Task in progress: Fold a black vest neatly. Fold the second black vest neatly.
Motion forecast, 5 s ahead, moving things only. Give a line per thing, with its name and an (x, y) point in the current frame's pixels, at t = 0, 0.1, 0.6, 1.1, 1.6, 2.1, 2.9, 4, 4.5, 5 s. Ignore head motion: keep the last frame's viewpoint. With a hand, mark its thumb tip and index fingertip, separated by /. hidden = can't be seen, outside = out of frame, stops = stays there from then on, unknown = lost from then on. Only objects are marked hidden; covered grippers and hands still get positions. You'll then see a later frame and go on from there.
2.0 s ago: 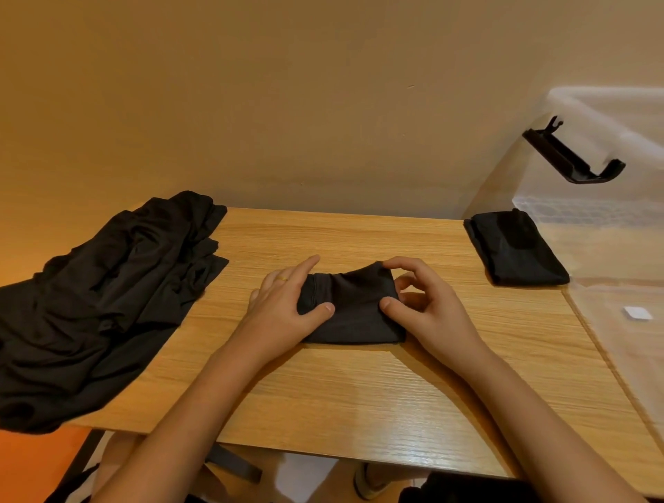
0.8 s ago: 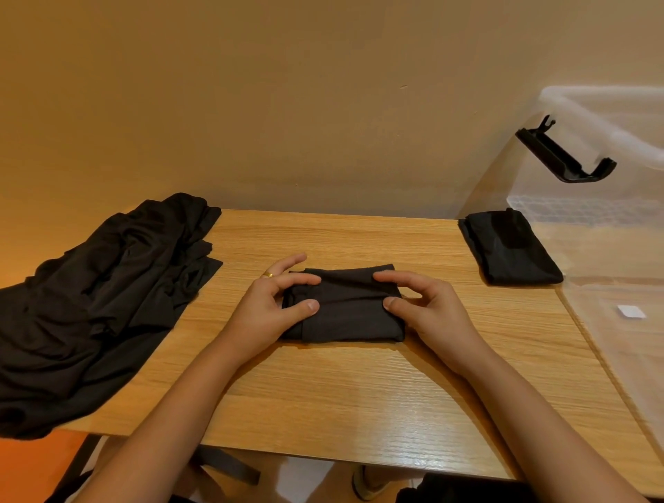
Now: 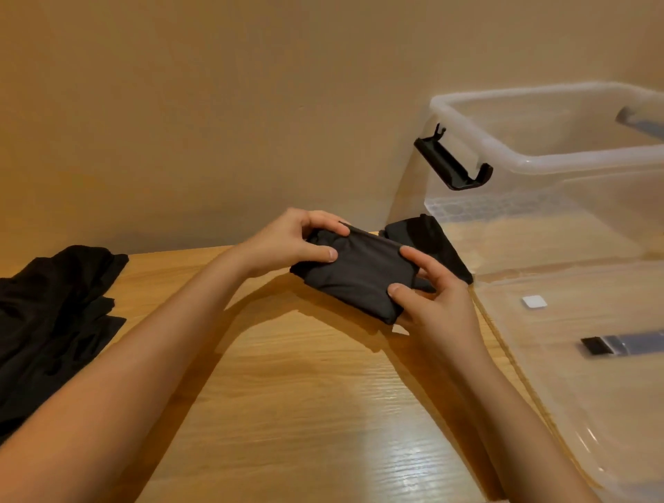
black vest: (359, 272) (383, 263) (429, 248) (424, 249) (423, 240) (428, 245) stops
black vest: hidden hidden hidden hidden hidden hidden hidden (69, 337) (88, 337) (90, 345)
left hand: (337, 254)/(349, 234) (365, 241)/(380, 225) (421, 223)/(431, 202) (427, 223)/(429, 216) (406, 238)/(409, 216) (238, 326)/(245, 302) (32, 333)/(32, 317) (27, 326)/(23, 303) (59, 324)/(58, 317) (49, 304)/(43, 290)
right hand: (389, 287)/(400, 246) (412, 282)/(427, 241) (437, 269)/(467, 240) (425, 255)/(428, 233) (420, 269)/(427, 249) (280, 298)/(278, 289) (186, 309)/(187, 309) (95, 302)/(94, 299) (100, 297)/(96, 287) (131, 276)/(107, 258)

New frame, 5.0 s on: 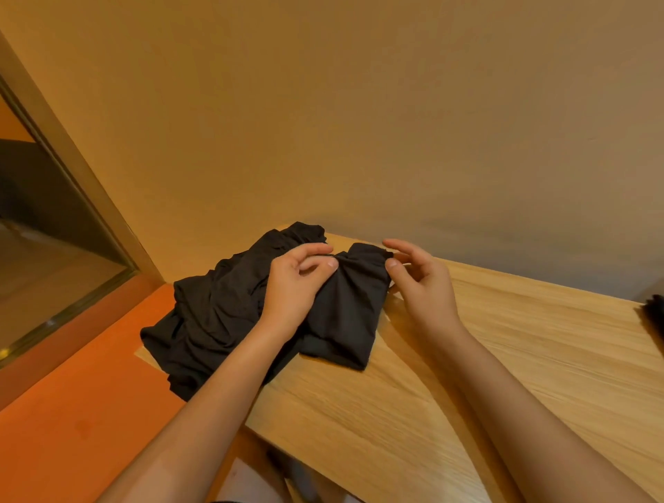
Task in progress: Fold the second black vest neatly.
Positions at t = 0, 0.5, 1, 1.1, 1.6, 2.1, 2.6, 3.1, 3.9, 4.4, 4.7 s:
black vest: (348, 304) (432, 301) (426, 294) (438, 296) (483, 257) (510, 310) (469, 347) (476, 333) (488, 337) (498, 344) (489, 339)
left hand: (334, 261)/(332, 249) (398, 260)/(401, 235) (409, 322)/(415, 314) (408, 299)/(416, 293) (438, 173)/(450, 169) (438, 159)/(451, 158) (399, 292)/(398, 264) (390, 293)/(400, 275) (478, 381)/(478, 385) (433, 316)/(430, 328) (404, 307)/(406, 283)
right hand: (391, 260)/(382, 240) (449, 257)/(441, 242) (459, 329)/(447, 316) (471, 310)/(458, 297) (552, 197)/(539, 184) (542, 179)/(530, 157) (537, 334)/(525, 313) (568, 351)/(561, 321) (584, 377)/(574, 369) (589, 390)/(580, 375) (573, 440)/(550, 408)

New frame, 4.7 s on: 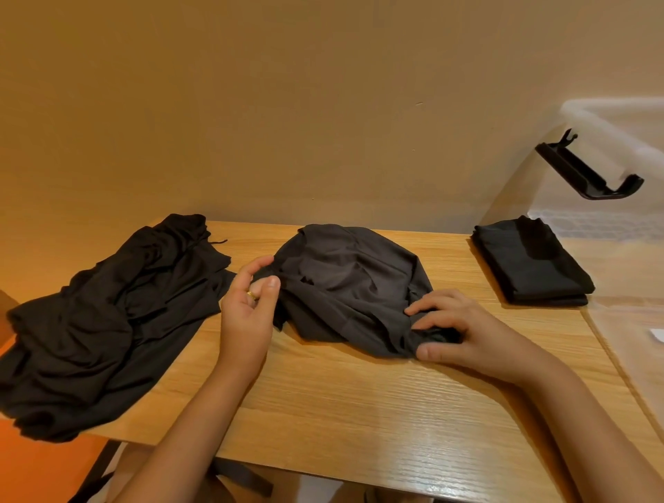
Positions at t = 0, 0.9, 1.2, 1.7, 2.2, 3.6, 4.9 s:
black vest: (351, 290) (359, 352) (360, 348) (365, 355) (364, 357) stops
left hand: (276, 279)/(275, 257) (258, 275)/(265, 270) (265, 271)/(261, 265) (292, 253)/(284, 282) (285, 263)/(280, 277) (282, 270)/(283, 244) (305, 274)/(319, 277)
right hand: (417, 353)/(403, 334) (425, 287)/(422, 313) (393, 282)/(396, 274) (417, 262)/(431, 283) (405, 241)/(406, 243) (409, 243)/(406, 248) (388, 278)/(385, 280)

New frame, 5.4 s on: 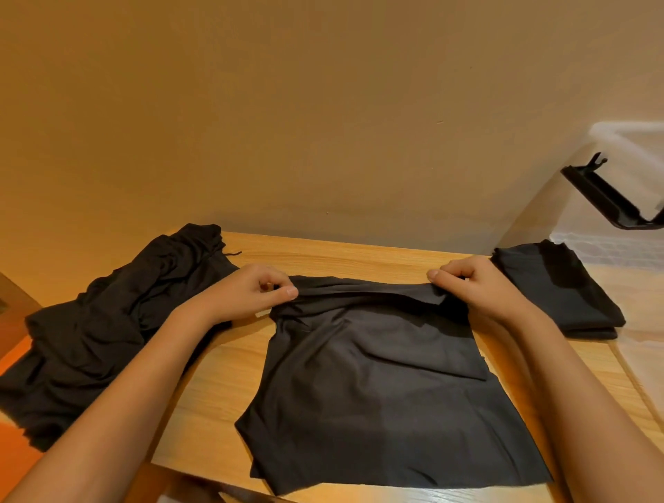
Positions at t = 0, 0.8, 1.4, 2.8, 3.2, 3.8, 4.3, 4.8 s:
black vest: (379, 386) (382, 362) (383, 368) (378, 371) (383, 342) (391, 364) (398, 357) (414, 342)
left hand: (296, 287)/(295, 302) (293, 221)/(304, 229) (300, 240)/(299, 233) (317, 240)/(328, 244) (411, 187)/(417, 187) (367, 279)/(381, 275) (282, 362)/(302, 342) (317, 332)/(331, 333)
right hand: (427, 271)/(435, 300) (455, 223)/(447, 237) (424, 254)/(418, 260) (444, 297)/(437, 300) (468, 293)/(463, 299) (470, 335)/(468, 343) (286, 446)/(282, 421) (376, 326)/(361, 333)

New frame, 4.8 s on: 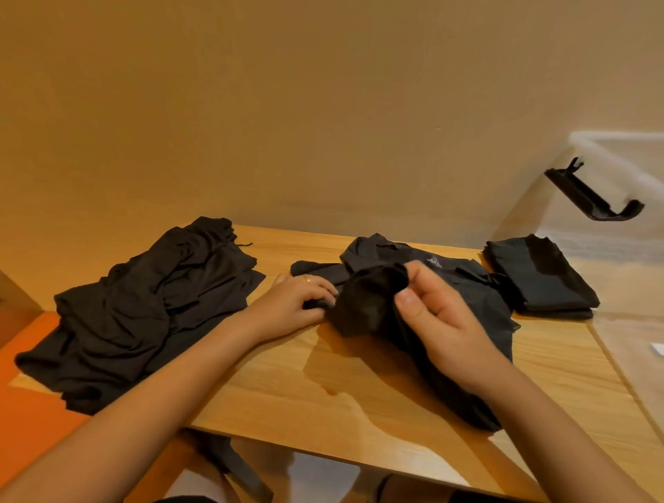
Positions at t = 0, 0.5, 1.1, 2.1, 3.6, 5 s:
black vest: (420, 311) (446, 237) (399, 131) (372, 304) (383, 336) (390, 331)
left hand: (329, 311)/(343, 310) (316, 210)/(320, 218) outside (255, 371)/(281, 357) (236, 430)/(254, 402) (272, 298)/(281, 280)
right hand: (392, 289)/(379, 296) (539, 128)/(522, 133) outside (476, 363)/(464, 320) (576, 476)/(532, 425) (500, 312)/(494, 298)

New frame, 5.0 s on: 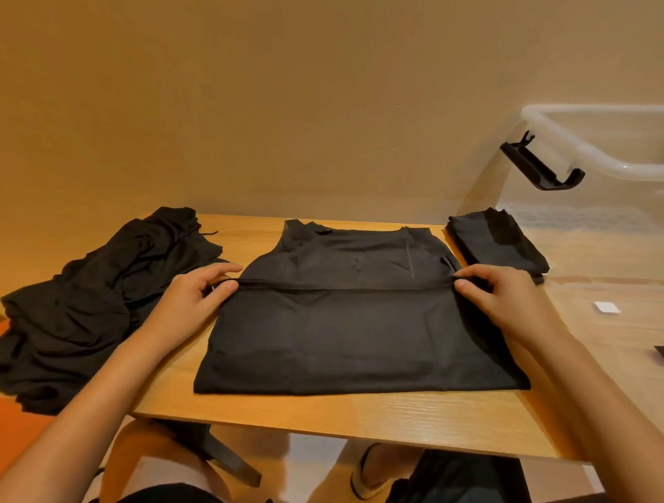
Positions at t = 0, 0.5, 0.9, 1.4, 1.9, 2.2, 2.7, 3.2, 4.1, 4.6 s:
black vest: (358, 309) (358, 309) (358, 315) (358, 314) (352, 314) (353, 314) (353, 321) (347, 321) (357, 319) (358, 314)
left hand: (236, 285)/(245, 266) (306, 339)/(302, 297) (300, 362)/(299, 310) (340, 341)/(339, 299) (264, 336)/(256, 296) (330, 351)/(330, 304) (253, 362)/(258, 318) (268, 250)/(274, 249) (298, 223)/(298, 228) (298, 206)/(298, 205)
right hand: (458, 283)/(453, 270) (404, 336)/(402, 298) (413, 356)/(409, 309) (361, 341)/(362, 300) (439, 332)/(452, 297) (371, 358)/(371, 310) (452, 365)/(448, 321) (370, 265)/(364, 260) (414, 229)/(418, 234) (420, 213)/(420, 221)

